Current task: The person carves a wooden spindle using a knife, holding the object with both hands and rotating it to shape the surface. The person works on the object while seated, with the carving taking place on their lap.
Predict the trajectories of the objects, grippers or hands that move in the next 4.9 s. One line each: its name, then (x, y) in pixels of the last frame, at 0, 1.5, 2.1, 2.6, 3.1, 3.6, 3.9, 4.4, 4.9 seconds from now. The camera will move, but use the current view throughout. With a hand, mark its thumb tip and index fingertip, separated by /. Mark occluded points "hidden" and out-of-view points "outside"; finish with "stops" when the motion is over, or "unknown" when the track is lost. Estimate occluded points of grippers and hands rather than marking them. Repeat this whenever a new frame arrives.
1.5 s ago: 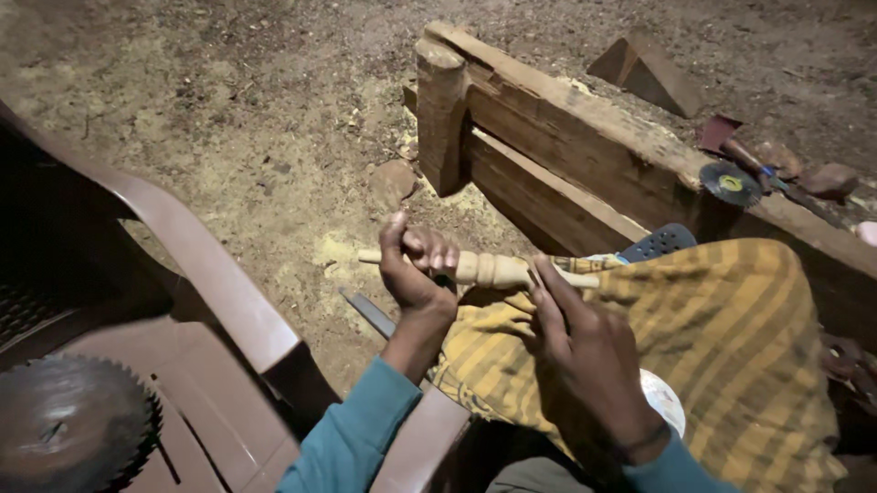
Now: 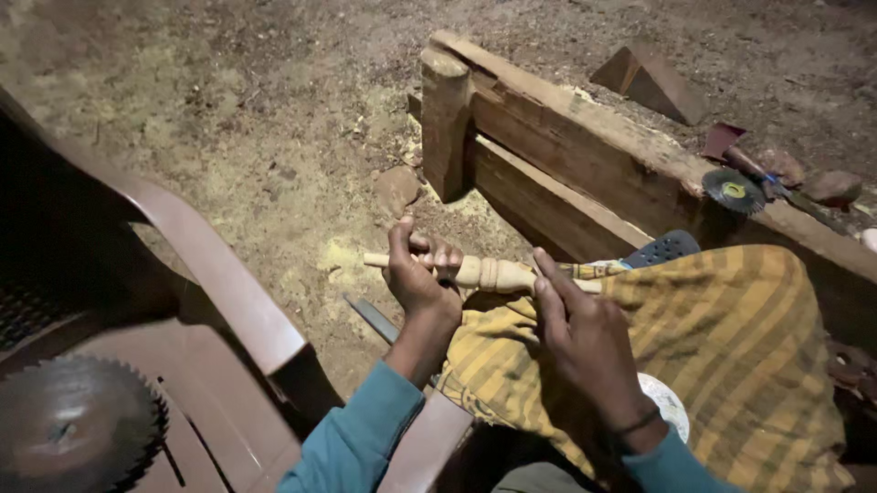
left hand: (403, 220)/(415, 246) (403, 213)/(422, 235) (407, 221)/(416, 251) (407, 222)/(421, 250) (406, 219)/(420, 246) (410, 220)/(427, 244) (410, 218)/(429, 242) stops
right hand: (545, 288)/(540, 254) (546, 288)/(543, 254) (545, 306)/(544, 262) (545, 287)/(541, 249) (548, 297)/(545, 254) (548, 294)/(545, 254) (550, 292)/(546, 252) (553, 294)/(552, 253) (546, 287)/(544, 247)

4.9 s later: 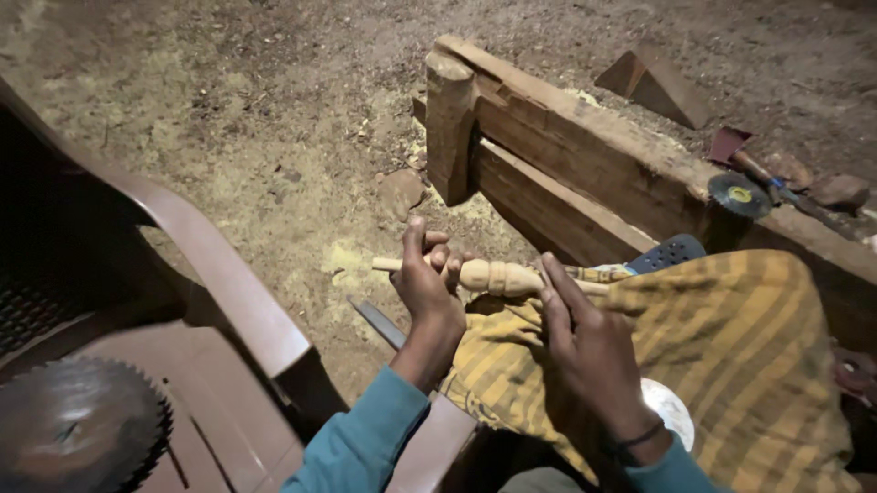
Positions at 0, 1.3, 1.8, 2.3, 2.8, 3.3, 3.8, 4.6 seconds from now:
carved wooden spindle: (489, 277) (488, 266) (483, 271) (440, 245) (473, 296) (445, 254) (467, 269) (473, 283)
small flat abrasive blade: (547, 278) (546, 273) (544, 262) (573, 273) (569, 226) (658, 269) (442, 394) (542, 291)
left hand: (413, 219)/(434, 239) (415, 216)/(431, 242) (405, 219)/(423, 243) (342, 199)/(363, 221) (384, 224)/(407, 252) (350, 203)/(374, 219) (377, 213)/(403, 231) (379, 238)/(417, 246)
right hand: (548, 292)/(546, 251) (554, 292)/(550, 254) (548, 272)/(546, 239) (558, 283)/(562, 275) (548, 235)/(549, 248) (627, 263)/(623, 265) (467, 423)/(464, 386) (556, 301)/(539, 273)

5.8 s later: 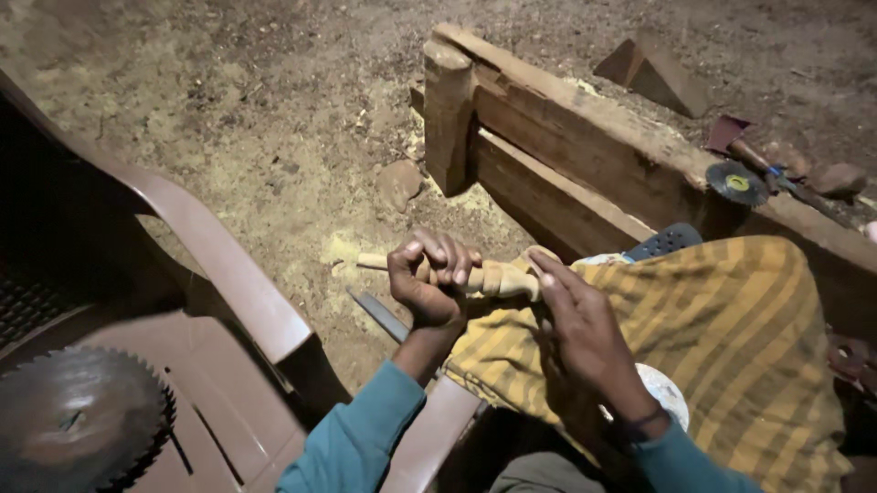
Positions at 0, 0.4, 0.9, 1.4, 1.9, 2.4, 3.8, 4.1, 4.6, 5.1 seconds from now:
left hand: (412, 245)/(434, 260) (408, 239)/(430, 251) (406, 240)/(429, 251) (407, 238)/(429, 248) (410, 241)/(427, 244) (407, 234)/(432, 241) (416, 237)/(429, 237) (410, 242)/(430, 220) (408, 237)/(427, 240) (407, 236)/(425, 236)
right hand: (551, 287)/(537, 262) (542, 295)/(539, 261) (541, 293)/(538, 256) (542, 296)/(543, 257) (539, 285)/(537, 248) stops

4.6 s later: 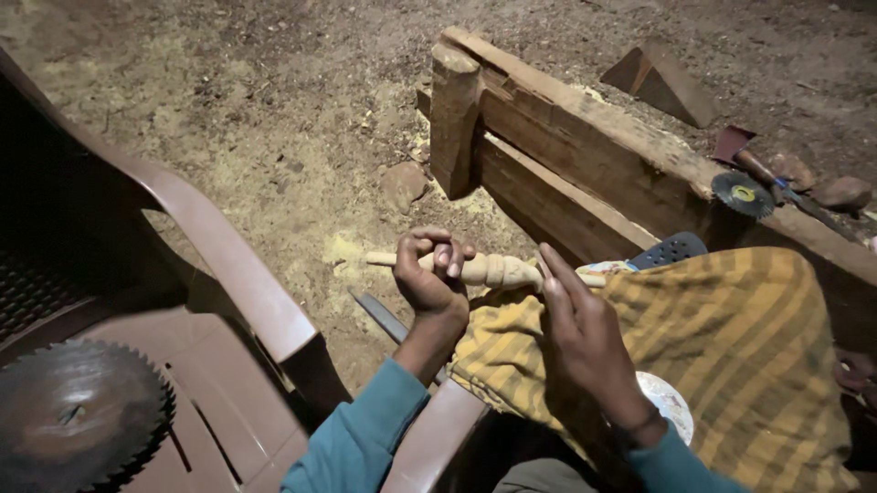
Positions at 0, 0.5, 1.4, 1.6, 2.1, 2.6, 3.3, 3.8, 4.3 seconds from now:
left hand: (417, 237)/(436, 241) (416, 236)/(434, 237) (423, 235)/(438, 231) (430, 248)/(438, 222) (424, 242)/(437, 242) stops

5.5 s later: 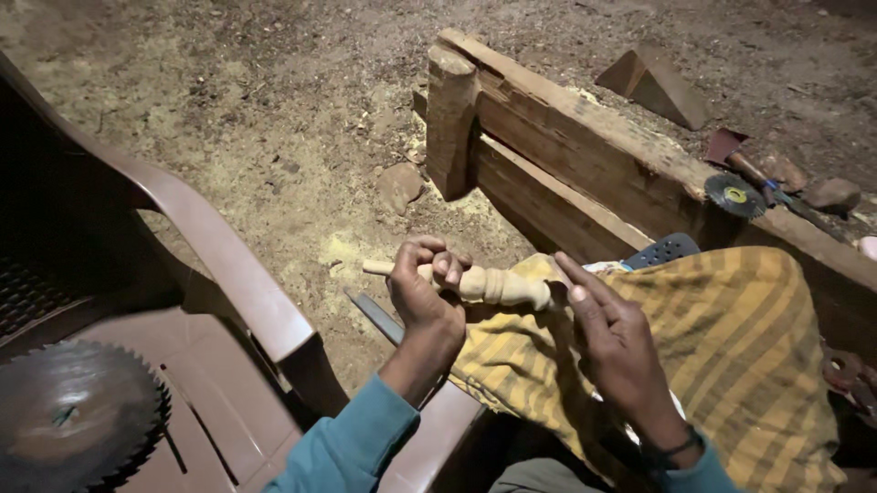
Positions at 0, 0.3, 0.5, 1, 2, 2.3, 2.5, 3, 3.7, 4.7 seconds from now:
small flat abrasive blade: (562, 277) (567, 271) (548, 275) (547, 288) (545, 287) (542, 287) (542, 262) (539, 267) (546, 283) (542, 272)
left hand: (424, 245)/(432, 249) (421, 232)/(430, 234) (421, 232)/(431, 234) (405, 231)/(429, 253) (405, 228)/(427, 247) (405, 226)/(426, 244) (412, 224)/(433, 239) (413, 241)/(430, 231) (416, 223)/(433, 240) (400, 232)/(429, 235)
right hand: (576, 290)/(564, 258) (574, 288)/(562, 253) (560, 290)/(551, 256) (553, 304)/(549, 267) (549, 295)/(547, 254) (550, 299)/(549, 255) (549, 279)/(548, 240) (546, 280)/(544, 244) (551, 281)/(550, 241) (549, 290)/(547, 250)

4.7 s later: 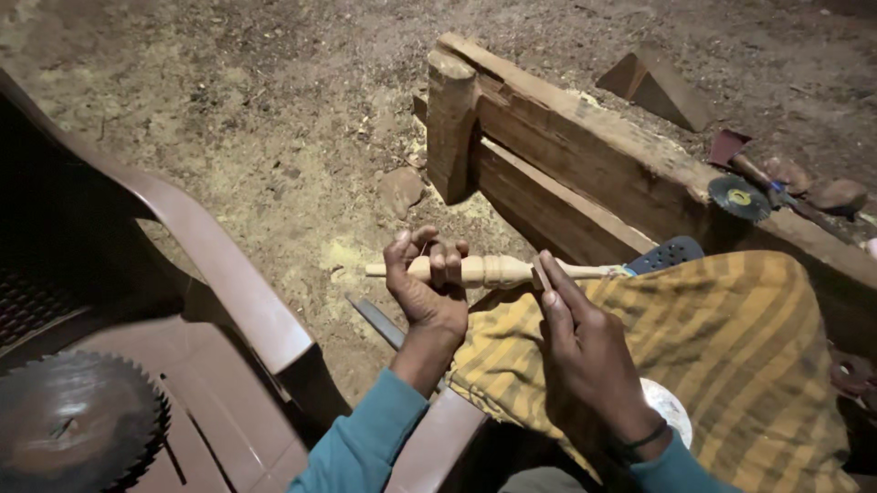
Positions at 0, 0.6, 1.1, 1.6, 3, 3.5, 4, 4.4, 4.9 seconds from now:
small flat abrasive blade: (543, 277) (540, 264) (543, 267) (540, 258) (544, 266) (545, 281) (542, 273) (543, 290) (542, 265)
left hand: (399, 236)/(429, 239) (406, 230)/(430, 251) (410, 227)/(429, 245) (406, 227)/(427, 250) (407, 232)/(425, 250) (407, 231)/(427, 248) (401, 236)/(423, 258) (401, 233)/(423, 253) (410, 229)/(429, 245)
right hand: (550, 295)/(548, 254) (545, 276)/(543, 236) (549, 291)/(546, 249) (552, 268)/(543, 239) (550, 288)/(550, 249) (549, 299)/(549, 257) (544, 288)/(541, 248) (549, 298)/(547, 254) (549, 290)/(552, 251)

